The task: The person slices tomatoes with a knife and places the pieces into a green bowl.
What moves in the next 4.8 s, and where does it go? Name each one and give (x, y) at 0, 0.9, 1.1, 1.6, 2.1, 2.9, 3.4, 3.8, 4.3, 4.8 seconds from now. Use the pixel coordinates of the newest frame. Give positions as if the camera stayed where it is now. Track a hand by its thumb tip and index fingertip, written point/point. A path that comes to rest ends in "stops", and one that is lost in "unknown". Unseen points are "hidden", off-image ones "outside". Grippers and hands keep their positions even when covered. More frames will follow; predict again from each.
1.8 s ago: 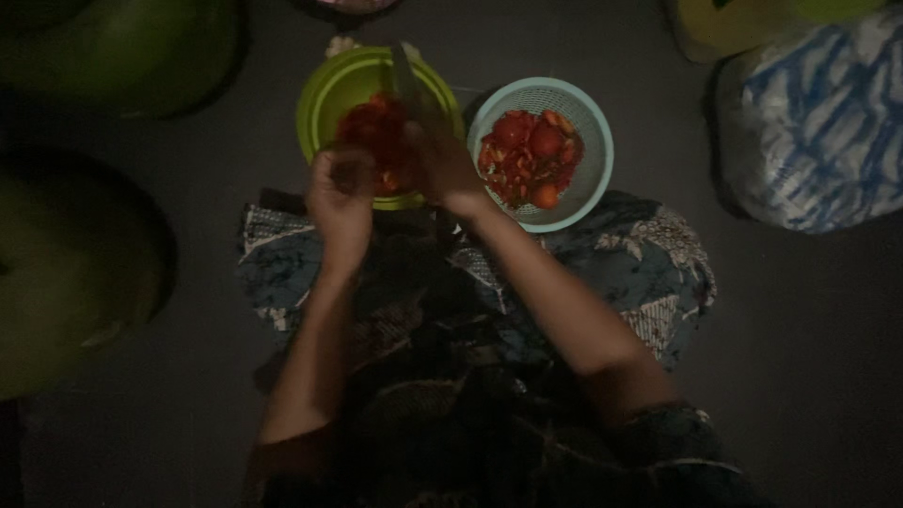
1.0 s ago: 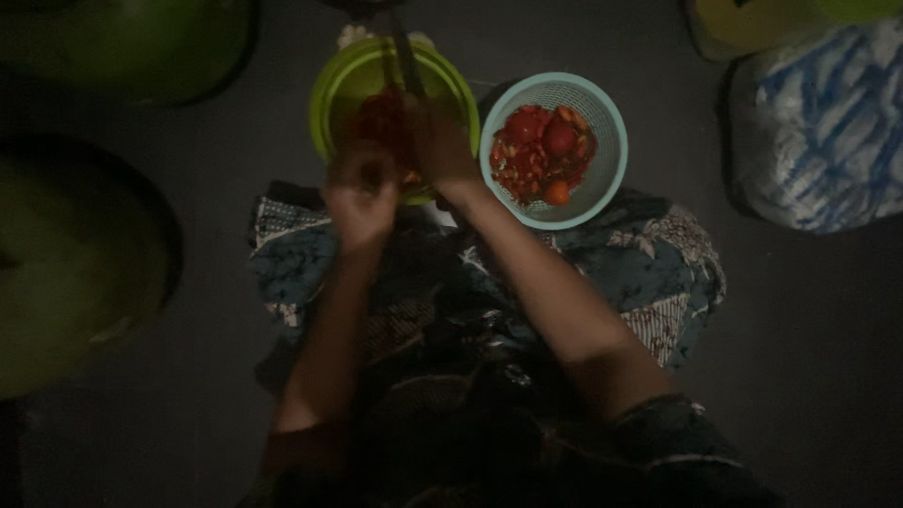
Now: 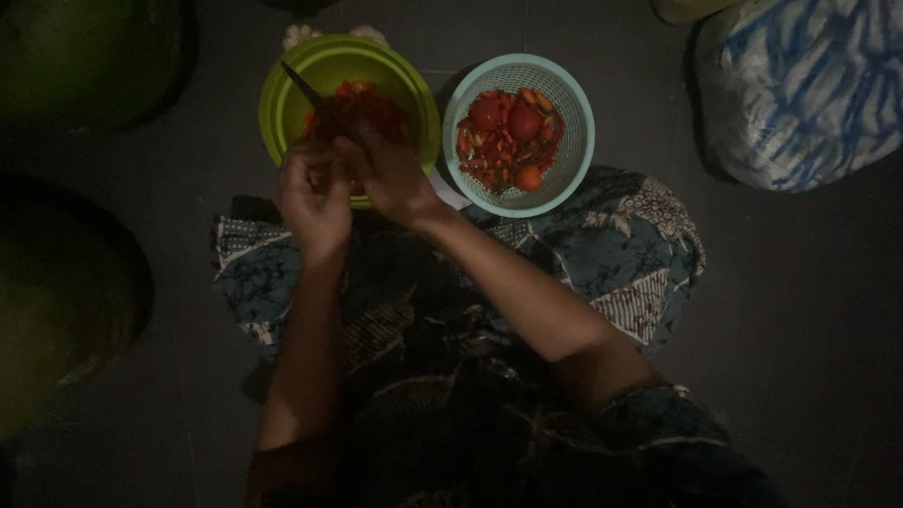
kitchen knife: (317, 102) (592, 88) (646, 85) (608, 75) (554, 95) (586, 100) (588, 107) (568, 108) (568, 117) (551, 113)
left hand: (337, 154)/(334, 158) (471, 150)/(472, 120) (539, 117)/(539, 95) (539, 118)/(533, 123) (539, 131)/(534, 127) (504, 138)/(509, 119) (519, 109)/(521, 108) (523, 112)/(524, 111) (535, 157)/(546, 140) (532, 148)/(531, 141)
right hand: (348, 145)/(347, 135) (575, 129)/(582, 105) (613, 119)/(607, 127) (599, 103)/(588, 108) (559, 118)/(549, 135) (572, 120)/(561, 140) (568, 133)/(568, 122) (556, 137)/(576, 91) (559, 136)/(564, 109) (559, 138)/(543, 139)

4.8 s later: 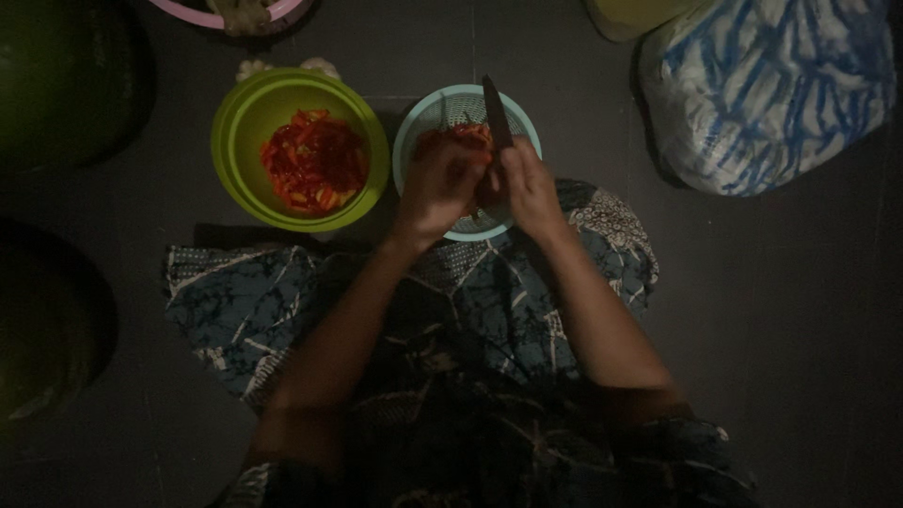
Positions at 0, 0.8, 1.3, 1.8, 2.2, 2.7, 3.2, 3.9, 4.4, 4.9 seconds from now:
kitchen knife: (498, 127) (518, 111) (519, 122) (496, 133) (500, 133) (495, 123) (485, 127) (506, 127) (525, 118) (523, 117)
left hand: (480, 164)/(479, 157) (460, 159)/(465, 153) (453, 156)/(448, 160) (471, 164)/(465, 171) (464, 166)/(457, 159) (473, 169)/(469, 158) (474, 171)/(465, 165) (434, 166)/(434, 161) (416, 183)/(414, 171) (470, 177)/(459, 148)
right hand: (507, 152)/(492, 152) (522, 136)/(508, 147) (512, 143)/(515, 162) (486, 166)/(484, 166) (490, 158)/(483, 160) (499, 147)/(487, 166) (492, 153)/(483, 159) (501, 149)/(506, 153) (512, 145)/(509, 155) (512, 140)/(515, 152)

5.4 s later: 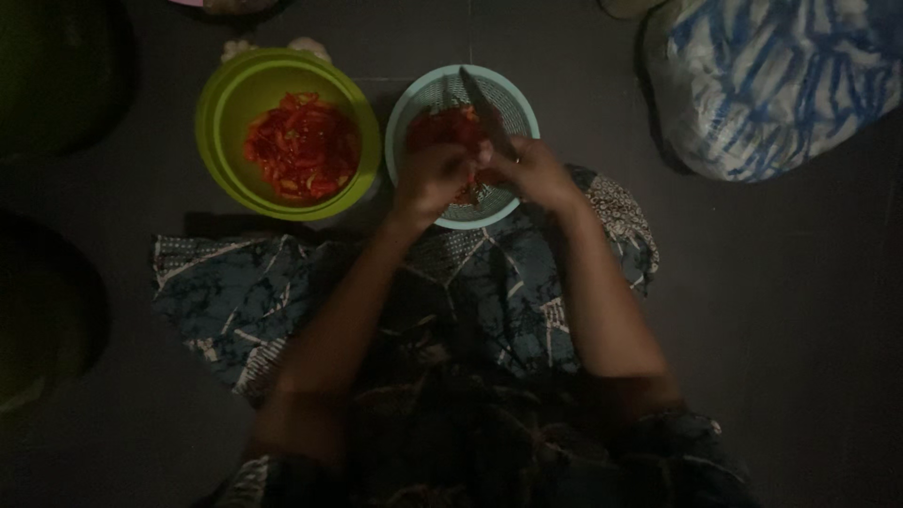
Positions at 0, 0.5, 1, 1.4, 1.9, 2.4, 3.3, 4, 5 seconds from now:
kitchen knife: (490, 119) (502, 119) (510, 121) (479, 134) (458, 147) (507, 112) (535, 108) (508, 121) (483, 126)
small red chili pepper: hidden (484, 160) (472, 161) (465, 159) (460, 165) hidden hidden hidden hidden
left hand: (471, 162)/(467, 170) (453, 149)/(452, 151) (468, 170)/(471, 159) (465, 169)/(469, 164) (466, 170)/(464, 169) (429, 170)/(430, 159) (352, 145)/(343, 127) (470, 173)/(472, 161) (472, 167)/(469, 155)
right hand: (483, 150)/(485, 159) (486, 160)/(484, 146) (484, 153)/(482, 152) (491, 156)/(483, 144) (466, 170)/(473, 152) (504, 139)/(504, 144) (519, 138)/(517, 137) (499, 151)/(495, 151) (493, 148)/(483, 165)

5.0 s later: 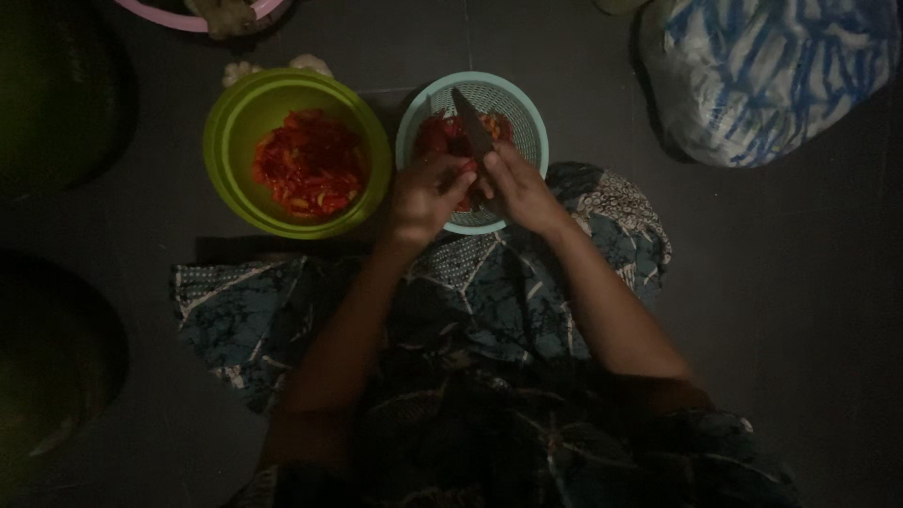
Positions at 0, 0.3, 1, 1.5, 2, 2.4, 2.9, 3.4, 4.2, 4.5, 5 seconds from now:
kitchen knife: (477, 134) (468, 130) (509, 120) (494, 128) (512, 119) (518, 121) (529, 120) (579, 111) (501, 118) (503, 114) (461, 118)
left hand: (469, 176)/(465, 164) (473, 175)/(469, 165) (376, 180)/(357, 166) (471, 172)/(475, 163) (469, 155)/(470, 154) (474, 151)/(481, 137) (431, 148)/(425, 136) (460, 141)/(461, 130) (479, 151)/(485, 142) (471, 153)/(468, 135) (463, 162)/(461, 143)
right hand: (489, 155)/(480, 172) (479, 156)/(481, 148) (502, 148)/(501, 149) (483, 160)/(485, 156) (488, 149)/(485, 154) (501, 146)/(486, 145) (520, 133)/(497, 128) (557, 112)/(546, 108) (483, 149)/(481, 142) (480, 154)/(483, 148) (448, 148)/(449, 121)

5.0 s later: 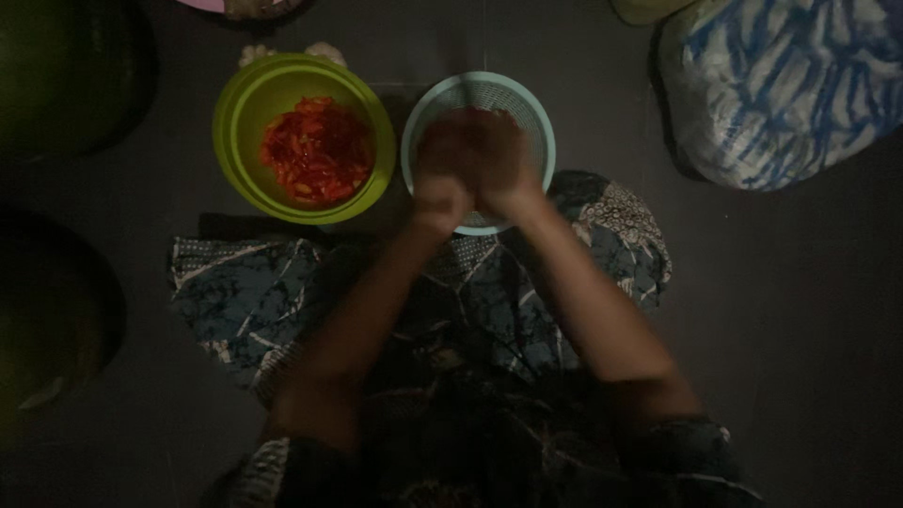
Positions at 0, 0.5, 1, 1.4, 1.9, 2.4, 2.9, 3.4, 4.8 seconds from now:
kitchen knife: (477, 113) (565, 91) (544, 115) (551, 115) (557, 120) (599, 103) (517, 139) (513, 131) (520, 117)
light blue plastic colander: (478, 152) (478, 152) (456, 150) (449, 135) (454, 157) (461, 163) stops
lime green plastic bowl: (303, 138) (303, 138) (269, 126) (262, 120) stops
left hand: (475, 158)/(474, 139) (415, 190)/(390, 156) (387, 159)/(386, 151) (372, 131)/(371, 117) (384, 162)/(380, 155) (424, 160)/(422, 158) (445, 159)/(443, 148) (455, 166)/(451, 159) (447, 199)/(442, 186)
right hand: (463, 141)/(465, 115) (555, 117)/(556, 115) (522, 137)/(520, 139) (526, 138)/(527, 139) (535, 145)/(528, 151) (572, 126)/(573, 106) (517, 156)/(498, 170) (512, 148)/(499, 161) (512, 145)/(507, 148)

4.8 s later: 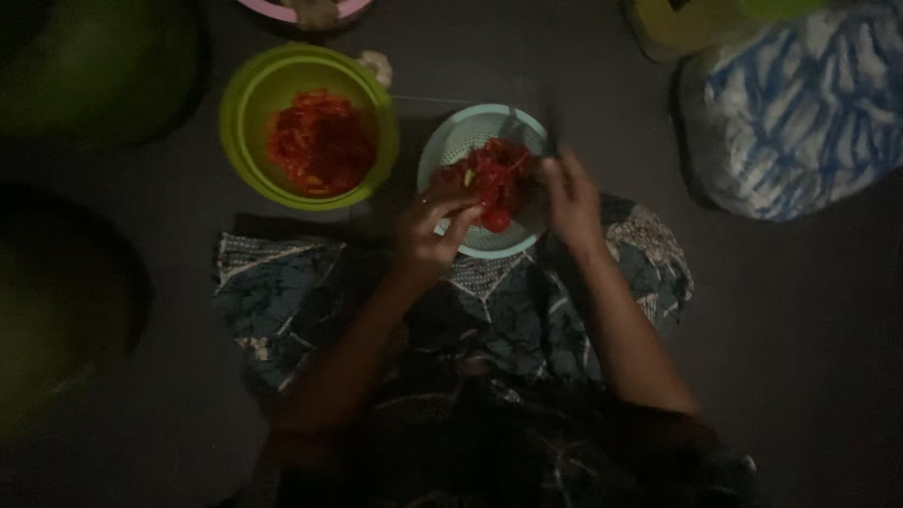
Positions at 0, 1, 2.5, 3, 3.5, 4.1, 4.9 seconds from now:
kitchen knife: (552, 138) (323, 106) (296, 86) (289, 142) (303, 107) (550, 98) (565, 155)
left hand: (478, 211)/(474, 198) (295, 189)/(295, 179) (293, 173)/(294, 168) (310, 165)/(315, 173) (318, 177)/(322, 173) (431, 179)/(449, 165) (506, 175)/(503, 169)
right hand: (542, 164)/(536, 167) (336, 137)/(329, 118) (306, 115)/(300, 102) (304, 158)/(306, 152) (304, 131)/(315, 136) (528, 119)/(522, 115) (533, 178)/(534, 174)

